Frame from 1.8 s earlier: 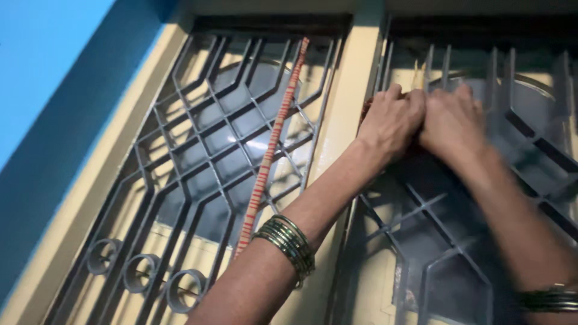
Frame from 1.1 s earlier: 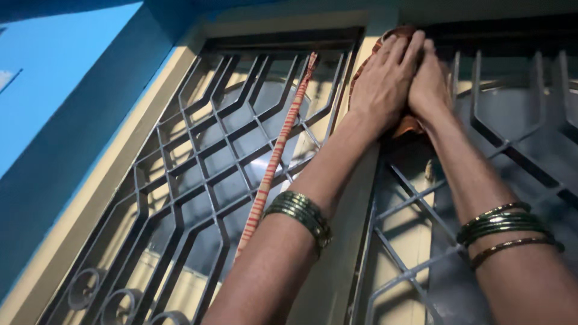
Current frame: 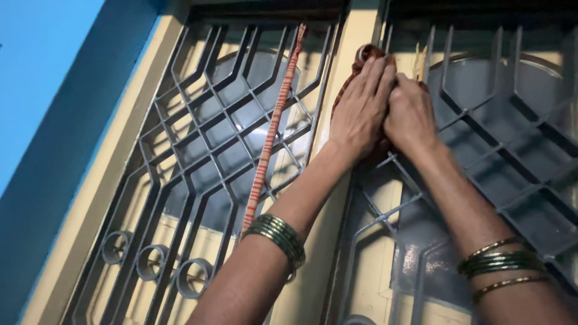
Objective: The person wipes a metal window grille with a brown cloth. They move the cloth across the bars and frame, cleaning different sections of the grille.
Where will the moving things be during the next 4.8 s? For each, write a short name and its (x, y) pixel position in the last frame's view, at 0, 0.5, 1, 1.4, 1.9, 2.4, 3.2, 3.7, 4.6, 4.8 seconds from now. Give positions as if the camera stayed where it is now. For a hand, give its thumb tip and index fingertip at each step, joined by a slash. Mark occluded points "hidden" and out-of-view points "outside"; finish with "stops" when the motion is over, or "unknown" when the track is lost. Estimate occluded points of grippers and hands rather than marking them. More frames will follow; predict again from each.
brown striped cloth: (376, 88) (382, 126) (381, 114) (384, 111) (387, 115) (384, 112) (413, 113) (415, 117) (439, 118) (444, 118)
left hand: (381, 104)/(390, 63) (370, 143)/(370, 107) (360, 129)/(360, 90) (372, 133)/(380, 98) (372, 130)/(380, 88) (366, 145)/(376, 103) (395, 140)/(411, 100) (395, 149)/(407, 99) (430, 142)/(434, 105) (427, 148)/(433, 109)
right hand: (393, 102)/(388, 90) (385, 148)/(377, 124) (411, 121)/(405, 102) (379, 133)/(380, 109) (382, 121)/(374, 103) (382, 133)/(380, 117) (413, 134)/(417, 123) (408, 132)/(408, 112) (440, 136)/(435, 118) (451, 144)/(440, 120)

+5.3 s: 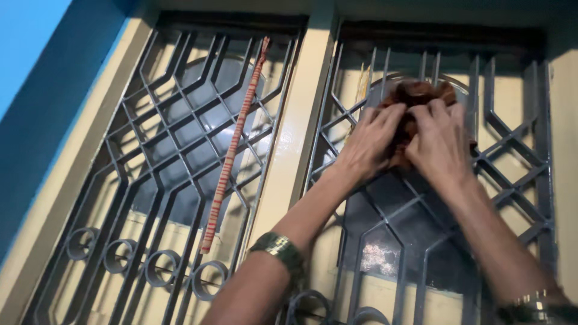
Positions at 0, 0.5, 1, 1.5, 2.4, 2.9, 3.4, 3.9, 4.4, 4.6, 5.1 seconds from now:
brown striped cloth: (414, 114) (415, 124) (419, 123) (426, 117) (435, 132) (460, 133) (464, 134) (473, 136) (486, 135) (492, 143) (504, 141)
left hand: (397, 152)/(400, 105) (401, 161)/(412, 113) (401, 160)/(413, 117) (432, 153)/(432, 113) (422, 176)/(441, 128) (449, 168)/(468, 124) (453, 165)/(470, 122) (452, 181)/(475, 132) (486, 163)/(487, 127) (493, 175)/(495, 138) (493, 161)/(507, 115)
right hand: (416, 136)/(411, 112) (407, 138)/(408, 127) (412, 144)/(414, 132) (434, 139)/(431, 119) (440, 156)/(440, 141) (453, 139)/(453, 133) (461, 150)/(462, 138) (482, 156)/(477, 135) (490, 156)/(487, 141) (495, 167)/(493, 149) (507, 129)/(495, 123)

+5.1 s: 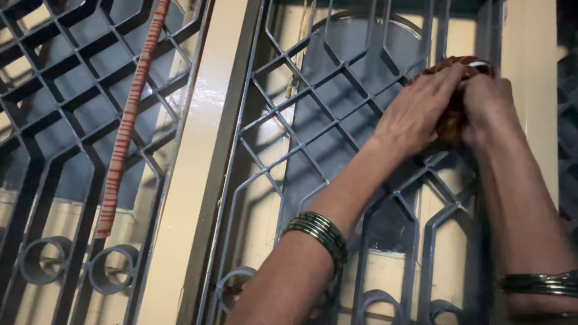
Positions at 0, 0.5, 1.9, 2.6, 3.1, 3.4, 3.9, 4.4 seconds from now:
brown striped cloth: (453, 92) (456, 98) (462, 119) (484, 124) (470, 126) (474, 129) (472, 159) (409, 125)
left hand: (441, 115)/(459, 59) (438, 121)/(453, 83) (455, 156)/(469, 119) (450, 166)/(480, 129) (456, 161)/(474, 133) (455, 169)/(468, 139) (448, 187)/(458, 169) (396, 147)/(399, 129)
right hand: (456, 79)/(446, 73) (452, 98)/(451, 90) (458, 147)/(469, 125) (474, 145)/(489, 131) (460, 170)/(479, 117) (462, 170)/(480, 122) (464, 203)/(476, 166) (406, 164)/(412, 137)

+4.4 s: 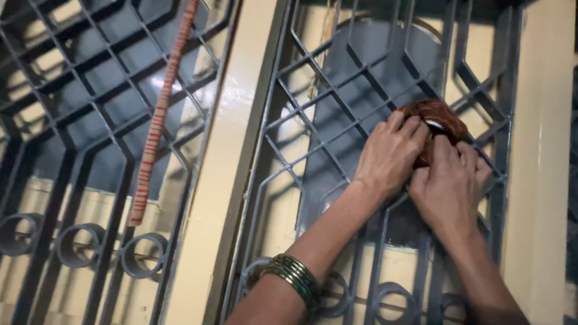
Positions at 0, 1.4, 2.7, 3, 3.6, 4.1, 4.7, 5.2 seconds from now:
brown striped cloth: (431, 128) (384, 123) (394, 161) (405, 159) (411, 191) (427, 179) (437, 185) (430, 177)
left hand: (417, 149)/(421, 132) (377, 151)/(379, 134) (385, 193)/(397, 159) (407, 191)/(414, 166) (411, 237)/(429, 204) (428, 217)/(440, 192) (450, 225)/(456, 211) (438, 227)/(449, 182)
right hand: (426, 166)/(433, 140) (383, 155)/(387, 135) (431, 200)/(409, 160) (435, 197)/(426, 167) (437, 240)/(437, 206) (445, 208)/(465, 207) (444, 207)/(454, 203) (443, 208)/(456, 180)

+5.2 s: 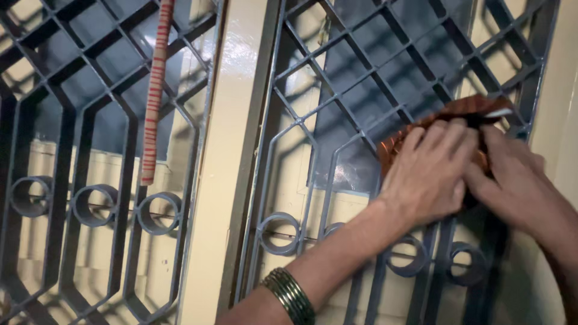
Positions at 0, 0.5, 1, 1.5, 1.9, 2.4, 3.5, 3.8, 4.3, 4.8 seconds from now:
brown striped cloth: (450, 130) (436, 145) (497, 160) (497, 155) (493, 164) (488, 205) (446, 189) (446, 216) (462, 199) (469, 239)
left hand: (455, 181)/(472, 134) (429, 187)/(448, 147) (487, 205)/(522, 168) (505, 202)/(526, 161) (513, 204)/(526, 176) (496, 247)/(515, 218) (452, 237)/(469, 197) (452, 245)/(457, 212) (471, 243)/(476, 211) (472, 280)/(478, 251)
right hand: (461, 161)/(476, 132) (435, 165)/(445, 153) (501, 189)/(515, 176) (494, 185)/(528, 153) (502, 203)/(539, 168) (517, 247)/(526, 207) (441, 230)/(469, 187) (445, 264)/(463, 217) (465, 229)/(474, 216) (471, 285)/(478, 244)

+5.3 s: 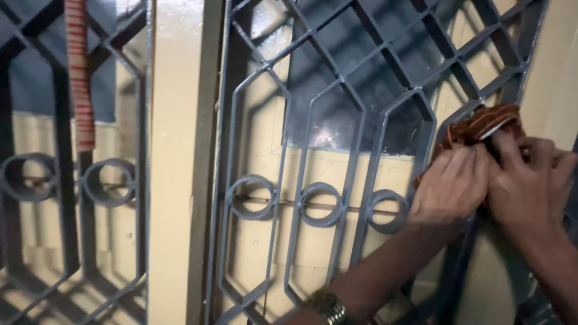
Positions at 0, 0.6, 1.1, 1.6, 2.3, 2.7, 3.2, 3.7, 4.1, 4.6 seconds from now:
brown striped cloth: (475, 134) (481, 196) (424, 110) (409, 132) (385, 110) (374, 123) (366, 163) (359, 97) (349, 147) (337, 121)
left hand: (474, 174)/(478, 144) (469, 236)/(479, 208) (407, 161)/(424, 111) (401, 178)/(409, 142) (369, 139)/(379, 92) (358, 161)/(366, 115) (347, 212)/(365, 164) (335, 145)/(345, 97) (330, 192)/(333, 150) (301, 160)/(310, 103)
right hand: (487, 166)/(484, 146) (468, 240)/(479, 205) (404, 153)/(435, 114) (408, 157)/(423, 143) (378, 135)/(403, 111) (366, 147)/(387, 123) (351, 202)/(372, 177) (341, 126)/(358, 116) (338, 171)/(354, 163) (332, 158)/(356, 138)

